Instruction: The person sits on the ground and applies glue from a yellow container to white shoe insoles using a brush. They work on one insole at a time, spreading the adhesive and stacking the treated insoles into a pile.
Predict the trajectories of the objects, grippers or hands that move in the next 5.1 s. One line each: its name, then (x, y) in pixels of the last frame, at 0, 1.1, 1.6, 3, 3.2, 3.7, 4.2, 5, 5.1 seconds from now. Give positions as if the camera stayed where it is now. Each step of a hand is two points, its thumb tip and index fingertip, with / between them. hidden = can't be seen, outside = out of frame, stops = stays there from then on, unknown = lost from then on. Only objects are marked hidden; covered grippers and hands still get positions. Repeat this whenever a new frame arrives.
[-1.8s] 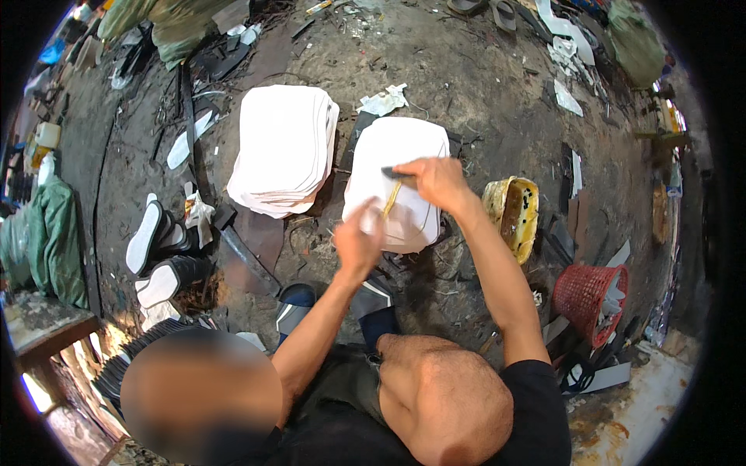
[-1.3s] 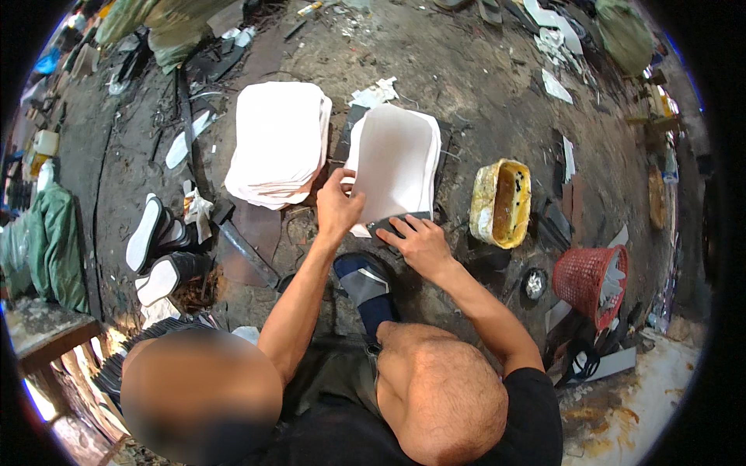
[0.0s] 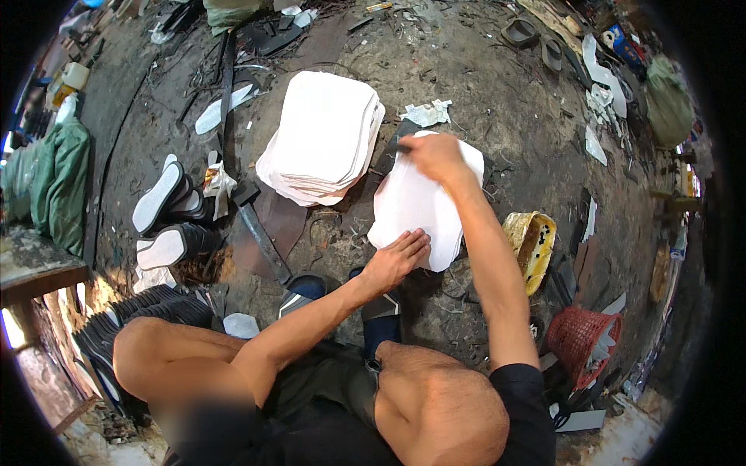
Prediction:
black rectangular glue scraper: (404, 146) (436, 184) (456, 166) (398, 260) (513, 245) (526, 244) (517, 239) (401, 155) (382, 170)
white insole sheet: (424, 200) (424, 200) (424, 200) (424, 200) (422, 198) (425, 192) (339, 87) (320, 133) (320, 133)
left hand: (404, 264)/(425, 243) (424, 280)/(441, 258) (422, 262)/(444, 237) (362, 210)/(361, 184) (386, 233)/(398, 207) (416, 222)/(417, 210) (304, 133)/(306, 126) (403, 267)/(423, 246) (400, 267)/(418, 247)
right hand: (409, 165)/(400, 152) (446, 203)/(436, 183) (470, 178)/(460, 168) (419, 278)/(407, 260) (504, 259)/(510, 240) (528, 250)/(536, 236) (519, 242)/(528, 229) (405, 168)/(398, 155) (394, 187)/(384, 175)

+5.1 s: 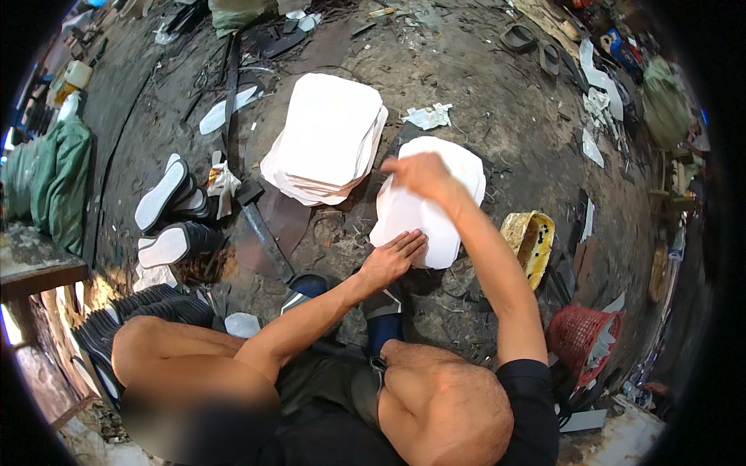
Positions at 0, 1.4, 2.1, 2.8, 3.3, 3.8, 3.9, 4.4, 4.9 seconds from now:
black rectangular glue scraper: (390, 167) (429, 165) (435, 182) (417, 244) (432, 254) (435, 172) (408, 186) (399, 141) (409, 164)
white insole sheet: (425, 204) (425, 204) (425, 204) (435, 193) (312, 124) (328, 129) stops
left hand: (407, 263)/(425, 243) (421, 259)/(439, 241) (414, 246)/(434, 230) (387, 205)/(381, 188) (280, 150)/(268, 125) (409, 248)/(420, 227) (402, 250)/(414, 228) (402, 254)/(420, 235) (407, 250)/(425, 226)
right hand: (402, 183)/(393, 172) (449, 160)/(434, 158) (446, 187)/(440, 166) (421, 260)/(405, 247) (454, 276)/(452, 254) (434, 185)/(432, 166) (430, 194)/(432, 175) (413, 153)/(403, 143) (424, 172)/(412, 161)

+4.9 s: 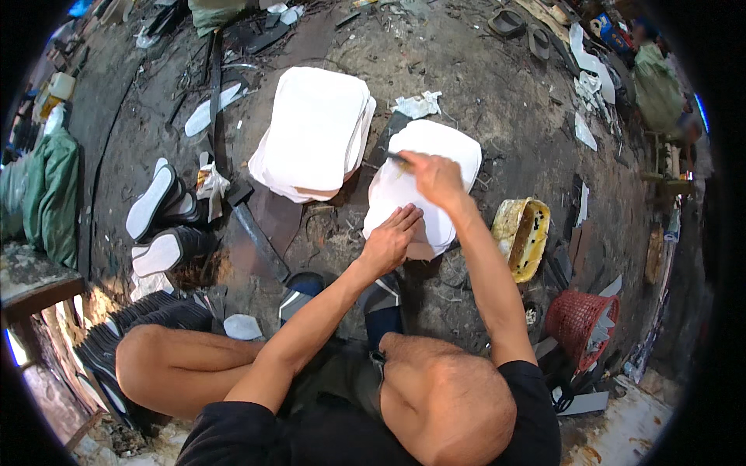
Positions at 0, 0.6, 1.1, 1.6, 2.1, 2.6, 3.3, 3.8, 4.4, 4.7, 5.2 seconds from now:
black rectangular glue scraper: (400, 160) (474, 156) (405, 157) (464, 202) (466, 152) (400, 246) (428, 221) (449, 278) (501, 173) (452, 158) (430, 146)
white insole sheet: (421, 186) (421, 186) (421, 186) (421, 186) (421, 186) (421, 186) (425, 193) (406, 159) (317, 130) stops
left hand: (401, 246)/(418, 221) (421, 255)/(434, 236) (413, 257)/(426, 240) (413, 251)/(427, 236) (414, 245)/(431, 226) (331, 222)/(329, 210) (379, 237)/(364, 220) (366, 160)/(341, 146) (401, 248)/(408, 218) (420, 258)/(429, 220) (422, 251)/(432, 213)
right hand: (416, 167)/(403, 156) (476, 178)/(478, 156) (431, 148)/(409, 144) (474, 210)/(468, 194) (468, 169)/(469, 151) (410, 254)/(395, 246) (443, 235)/(432, 219) (458, 293)/(455, 275) (505, 184)/(513, 167) (442, 171)/(438, 155) (439, 161)/(433, 149)

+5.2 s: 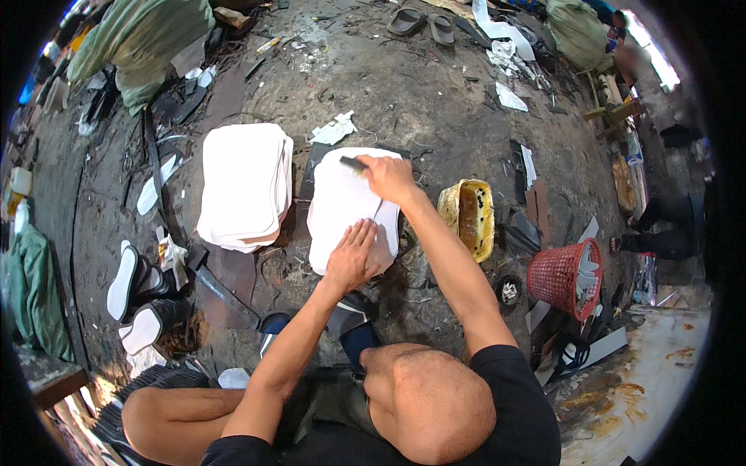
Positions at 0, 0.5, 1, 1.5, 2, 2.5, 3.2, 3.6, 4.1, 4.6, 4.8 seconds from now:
black rectangular glue scraper: (354, 164) (346, 265) (373, 149) (359, 224) (443, 198) (466, 215) (221, 140) (191, 220) (271, 204) (363, 145) (347, 150)
white insole sheet: (352, 207) (352, 207) (352, 207) (352, 207) (352, 215) (235, 171) (243, 179) stops
left hand: (376, 264)/(374, 225) (273, 251)/(267, 242) (353, 264)/(358, 243) (348, 272)/(345, 252) (344, 245)/(343, 226) (241, 223)/(244, 212) (373, 286)/(372, 258) (371, 293)/(370, 269) (367, 274)/(361, 261) (334, 248)/(347, 258) (326, 245)/(337, 256)
right hand: (367, 175)/(358, 166) (357, 268)/(342, 266) (386, 162)/(381, 144) (384, 224)/(366, 220) (447, 210)/(449, 196) (470, 222)/(473, 206) (241, 147)/(232, 136) (215, 212)/(202, 206) (297, 217)/(286, 201) (374, 131)/(370, 135) (344, 135)/(346, 140)

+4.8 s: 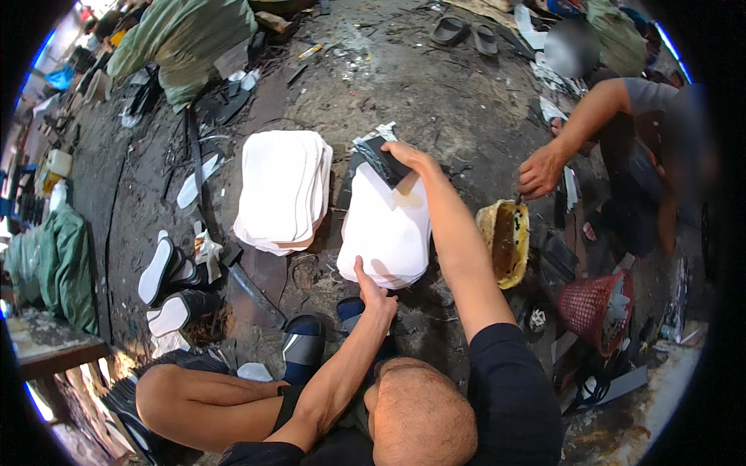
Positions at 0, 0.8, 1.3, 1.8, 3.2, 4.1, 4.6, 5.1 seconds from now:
black rectangular glue scraper: (384, 161) (428, 192) (510, 246) (519, 237) (378, 154) (370, 260) (384, 205) (431, 187)
left hand: (356, 256)/(369, 267) (371, 170)/(330, 168) (367, 234)/(341, 208) (374, 284)/(387, 260) (387, 284)/(399, 264) (417, 325)/(426, 308) (404, 286)/(415, 265) (403, 288)/(413, 269)
right hand: (381, 146)/(384, 150) (437, 187)/(442, 190) (513, 244)/(516, 251) (526, 239)/(536, 229) (394, 169)/(395, 154) (368, 272)/(353, 264) (407, 198)/(384, 196) (444, 192)/(429, 187)

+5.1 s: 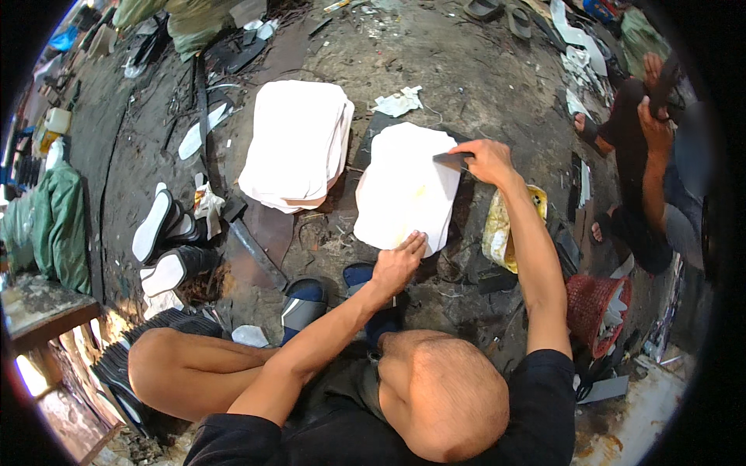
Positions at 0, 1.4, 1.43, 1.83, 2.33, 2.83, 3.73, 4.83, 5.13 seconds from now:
black rectangular glue scraper: (452, 158) (407, 243) (406, 243) (428, 263) (456, 149) (460, 160) (403, 133) (376, 172) (370, 239)
white insole sheet: (407, 189) (410, 186) (411, 183) (327, 116) (289, 138) stops
left hand: (411, 258)/(424, 239) (366, 207)/(360, 194) (369, 210)/(362, 195) (292, 157)/(273, 136) (397, 248)/(411, 226) (396, 258)/(409, 236) (402, 240)/(420, 220) (402, 248)/(417, 225) (421, 290)/(427, 281)
right hand: (466, 166)/(451, 158) (414, 258)/(395, 246) (414, 258)/(394, 247) (449, 285)/(436, 264) (462, 164)/(468, 139) (449, 175)/(459, 160) (414, 140)/(404, 130) (389, 176)/(380, 167) (367, 249)/(360, 236)

